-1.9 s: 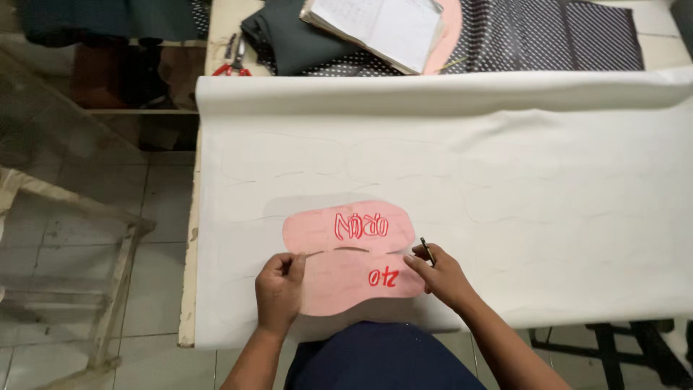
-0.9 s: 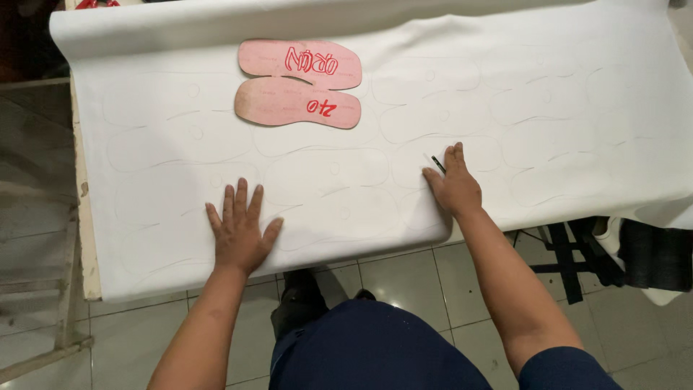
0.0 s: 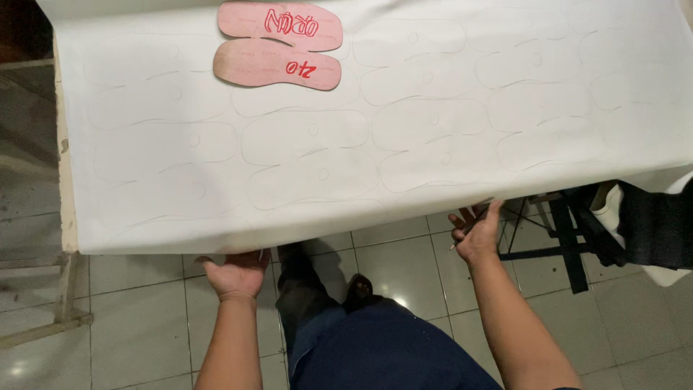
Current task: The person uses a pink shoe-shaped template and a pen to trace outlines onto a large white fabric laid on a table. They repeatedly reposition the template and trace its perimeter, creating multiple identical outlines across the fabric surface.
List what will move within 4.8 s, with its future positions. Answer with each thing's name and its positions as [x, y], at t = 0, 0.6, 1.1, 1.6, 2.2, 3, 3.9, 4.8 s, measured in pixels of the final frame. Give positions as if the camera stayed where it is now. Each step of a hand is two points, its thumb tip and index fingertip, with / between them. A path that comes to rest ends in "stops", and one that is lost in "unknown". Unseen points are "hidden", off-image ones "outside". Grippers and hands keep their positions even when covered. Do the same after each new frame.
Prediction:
black pen: [466, 234] [471, 233] [437, 221] [438, 250] [482, 255] [476, 241] [344, 94] outside
large white fabric sheet: [379, 103] [367, 108] [357, 107] [354, 120] [368, 121] [367, 108] [345, 40] [314, 50]
left hand: [192, 252]/[234, 227] [202, 246]/[240, 228] [148, 246]/[173, 219] [182, 291]/[189, 276] [162, 299]/[164, 293] [176, 275]/[179, 280] [173, 93]/[156, 73] outside
right hand: [503, 194]/[469, 196] [460, 211]/[452, 209] [422, 205]/[418, 199] [424, 221]/[415, 232] [457, 235]/[459, 244] [447, 228]/[451, 245] [327, 99]/[346, 95] outside

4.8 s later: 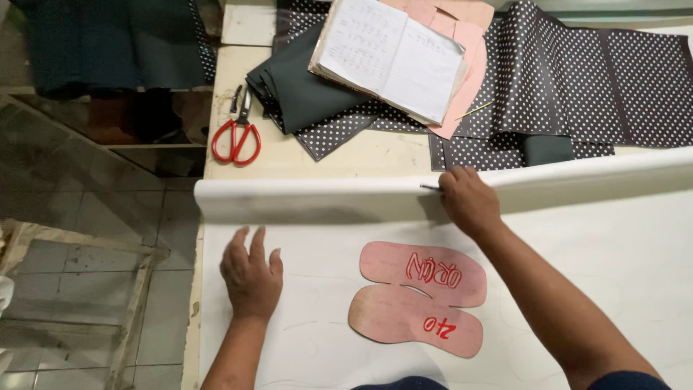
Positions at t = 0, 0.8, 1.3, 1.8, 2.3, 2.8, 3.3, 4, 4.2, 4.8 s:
pink double shoe-sole template: [419, 297] [419, 297] [419, 297] [419, 297] [389, 266] [267, 234] [307, 224] [289, 226] stops
black pen: [433, 187] [502, 217] [480, 150] [493, 282] [471, 310] [365, 297] [379, 245] [362, 245] [361, 248] [360, 253]
large white fabric sheet: [455, 282] [450, 302] [444, 251] [442, 249] [423, 246] stops
left hand: [277, 253]/[263, 232] [277, 293]/[277, 251] [264, 161]/[259, 127] [333, 273]/[330, 242] [317, 305]/[294, 273] [275, 276]/[264, 258] [267, 282]/[259, 275] [232, 281]/[218, 267] stops
right hand: [442, 195]/[443, 187] [494, 237]/[499, 212] [483, 148]/[483, 120] [474, 292]/[499, 299] [445, 310]/[444, 309] [336, 308]/[332, 289] [351, 258]/[364, 244] [343, 257]/[355, 239] [340, 259]/[354, 242] [339, 263]/[353, 248]

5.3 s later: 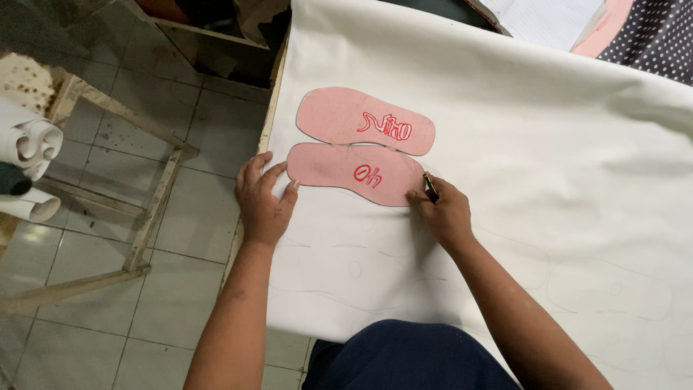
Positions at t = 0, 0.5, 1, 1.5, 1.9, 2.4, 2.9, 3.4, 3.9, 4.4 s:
black pen: [431, 187] [430, 186] [423, 168] [358, 170] [332, 180] [296, 127] [295, 97] [411, 87] [447, 148] [449, 190]
left hand: [298, 185]/[287, 167] [297, 185]/[287, 167] [376, 200]/[374, 181] [389, 209]/[385, 196] [400, 200]/[396, 185] [391, 194]/[385, 176] [383, 191]/[376, 173] [386, 199]/[379, 172] [384, 195]/[382, 169] [383, 187]/[384, 180]
right hand: [410, 192]/[420, 181] [409, 191]/[421, 182] [406, 180]/[421, 168] [345, 187]/[355, 182] [327, 191]/[341, 186] [285, 139]/[294, 135] [282, 108]/[291, 112] [397, 90]/[401, 93] [431, 152]/[432, 149] [436, 193]/[439, 188]

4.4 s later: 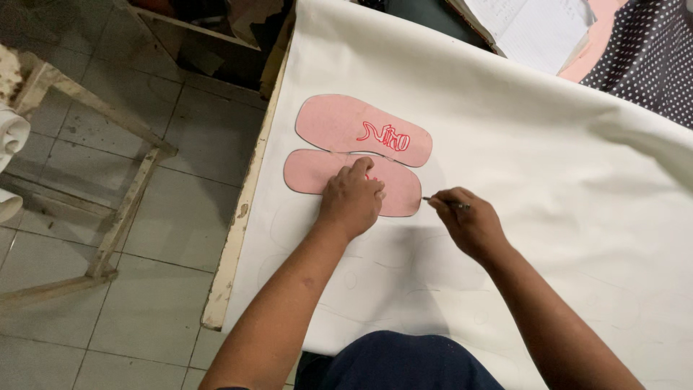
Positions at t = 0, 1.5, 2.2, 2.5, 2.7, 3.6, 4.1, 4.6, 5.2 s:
pink double shoe-sole template: [358, 155] [360, 153] [361, 156] [415, 179] [492, 200] stops
black pen: [446, 203] [407, 145] [438, 187] [480, 219] [557, 248] [556, 243] stops
left hand: [380, 196]/[381, 190] [366, 188]/[372, 177] [365, 193]/[373, 177] [375, 192]/[365, 162] [375, 195]/[366, 169] [435, 233]/[425, 206] stops
right hand: [433, 205]/[436, 201] [397, 143]/[400, 149] [419, 190]/[419, 196] [461, 224]/[466, 229] [531, 243]/[541, 247] [531, 245]/[537, 231] [533, 244]/[538, 229] [534, 244]/[541, 229] [533, 242]/[544, 229]

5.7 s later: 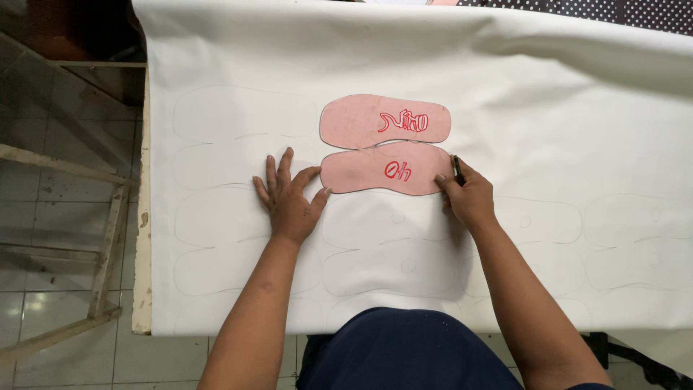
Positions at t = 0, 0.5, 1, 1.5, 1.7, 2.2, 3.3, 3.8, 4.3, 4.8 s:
black pen: [458, 170] [459, 170] [456, 170] [432, 148] [398, 168] [346, 186] [335, 82] [473, 104] [452, 141] [456, 194]
left hand: [330, 190]/[321, 175] [330, 191]/[322, 175] [328, 193]/[329, 181] [428, 220]/[409, 184] [426, 222]/[413, 185] [420, 199]/[416, 172] [419, 222]/[418, 179] [419, 225]/[421, 182] [418, 225]/[421, 182] [406, 154]/[405, 178]
right hand: [439, 176]/[446, 159] [439, 177]/[448, 159] [437, 177]/[449, 161] [415, 150]/[416, 146] [378, 179]/[385, 181] [343, 196]/[348, 190] [317, 88]/[326, 87] [460, 101]/[463, 102] [442, 140]/[443, 139] [441, 193]/[445, 189]

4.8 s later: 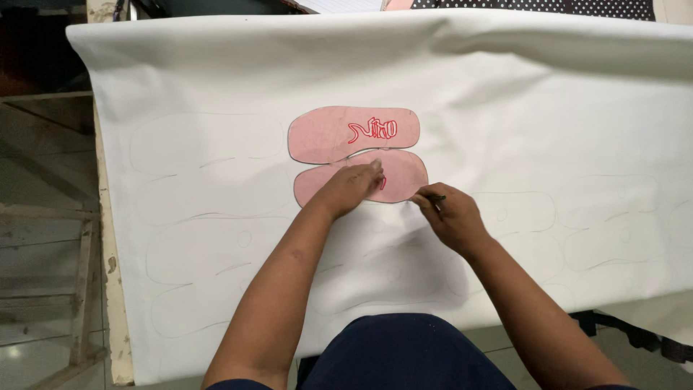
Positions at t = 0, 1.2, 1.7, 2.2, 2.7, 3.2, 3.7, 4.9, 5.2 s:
pink double shoe-sole template: [357, 155] [355, 153] [359, 151] [423, 152] [492, 145] stops
black pen: [430, 198] [394, 131] [440, 138] [489, 163] [569, 169] [566, 162] [564, 160] [564, 159] [556, 160]
left hand: [376, 163]/[379, 185] [376, 192]/[375, 183] [374, 194]/[373, 174] [373, 190]/[359, 162] [391, 197]/[381, 173] [447, 199]/[428, 181] stops
right hand: [416, 199]/[418, 194] [383, 128]/[389, 133] [435, 147]/[432, 153] [473, 170]/[486, 171] [548, 172]/[552, 156] [547, 168]/[551, 158] [542, 169]/[545, 161] stops

